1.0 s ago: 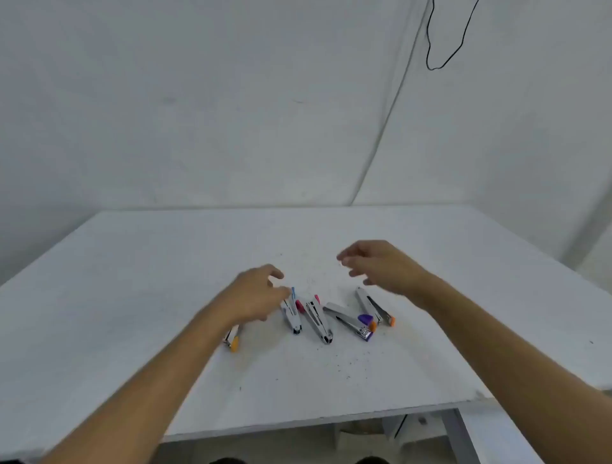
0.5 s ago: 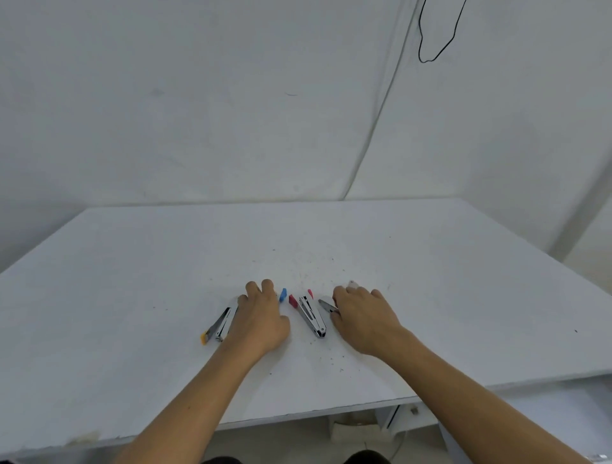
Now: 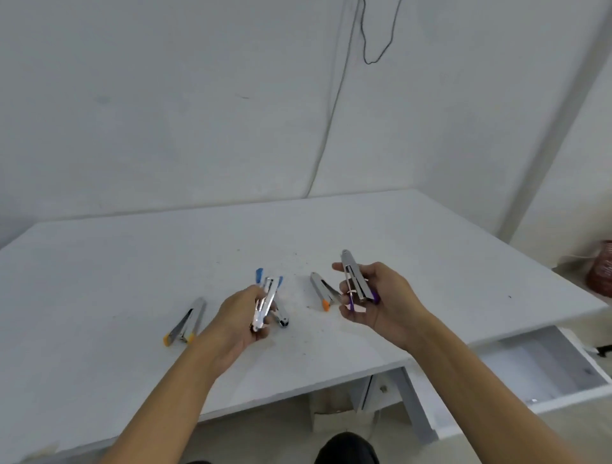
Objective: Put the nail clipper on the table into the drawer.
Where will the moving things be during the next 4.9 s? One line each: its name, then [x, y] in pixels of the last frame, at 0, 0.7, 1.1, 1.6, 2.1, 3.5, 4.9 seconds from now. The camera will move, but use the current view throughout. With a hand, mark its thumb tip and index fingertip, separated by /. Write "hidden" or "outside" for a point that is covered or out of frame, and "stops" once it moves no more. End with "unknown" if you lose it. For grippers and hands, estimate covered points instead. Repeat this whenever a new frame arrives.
silver clipper with blue tips: [265, 301] [487, 380] [477, 386] [467, 393] [446, 399] stops
silver clipper with purple tips: [356, 281] [543, 369] [480, 362] [471, 400] stops
silver clipper with red tips: [279, 315] [279, 315] [279, 315] [279, 315] [279, 315] [363, 315] [498, 374]
silver clipper with orange tips: [324, 291] [324, 291] [324, 291] [324, 291] [324, 291] [415, 320] [520, 381]
left hand: [264, 297]/[277, 298] [490, 388]/[486, 380] [454, 389]/[445, 365] [462, 394]/[458, 377] [392, 357]/[398, 344] [352, 324]/[363, 331] [505, 399]/[508, 402]
right hand: [359, 275]/[332, 272] [559, 381]/[526, 358] [492, 375]/[491, 369] [487, 374]/[477, 367] [438, 337]/[431, 345] [420, 320]/[394, 317] [534, 364]/[523, 367]

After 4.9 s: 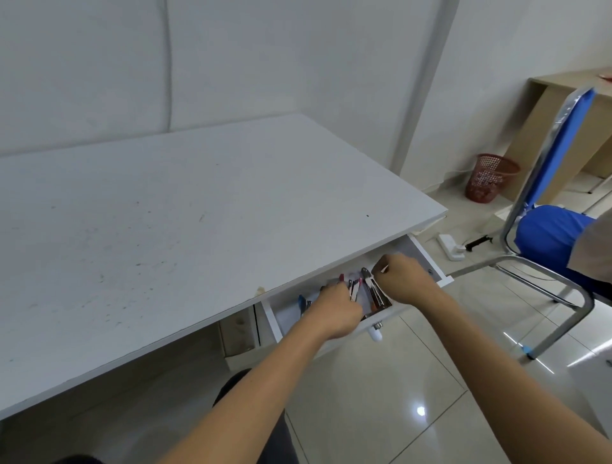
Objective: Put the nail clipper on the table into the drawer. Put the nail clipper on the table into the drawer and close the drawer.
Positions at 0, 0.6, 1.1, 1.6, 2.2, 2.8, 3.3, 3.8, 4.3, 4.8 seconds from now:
silver clipper with yellow tips: outside outside outside [94, 291] [274, 262] [378, 271] [390, 284] [390, 284] hidden hidden
white desk drawer: [356, 299] [356, 299] [356, 299] [356, 299] [356, 299] [356, 299] [356, 299] [357, 299] [346, 279] [317, 303]
left hand: [346, 312]/[352, 313] [152, 302]/[171, 284] outside outside [207, 280]/[216, 263] [346, 285]/[355, 273] [343, 287]/[340, 247] [347, 281]/[338, 242] [334, 257]/[338, 241] [316, 261]/[335, 241]
right hand: [381, 274]/[375, 277] [213, 264]/[206, 265] outside [5, 309]/[11, 292] [271, 258]/[253, 253] [390, 277]/[384, 268] [395, 330]/[411, 321] [337, 340]/[388, 311] [318, 281]/[364, 258] [311, 271]/[326, 245]

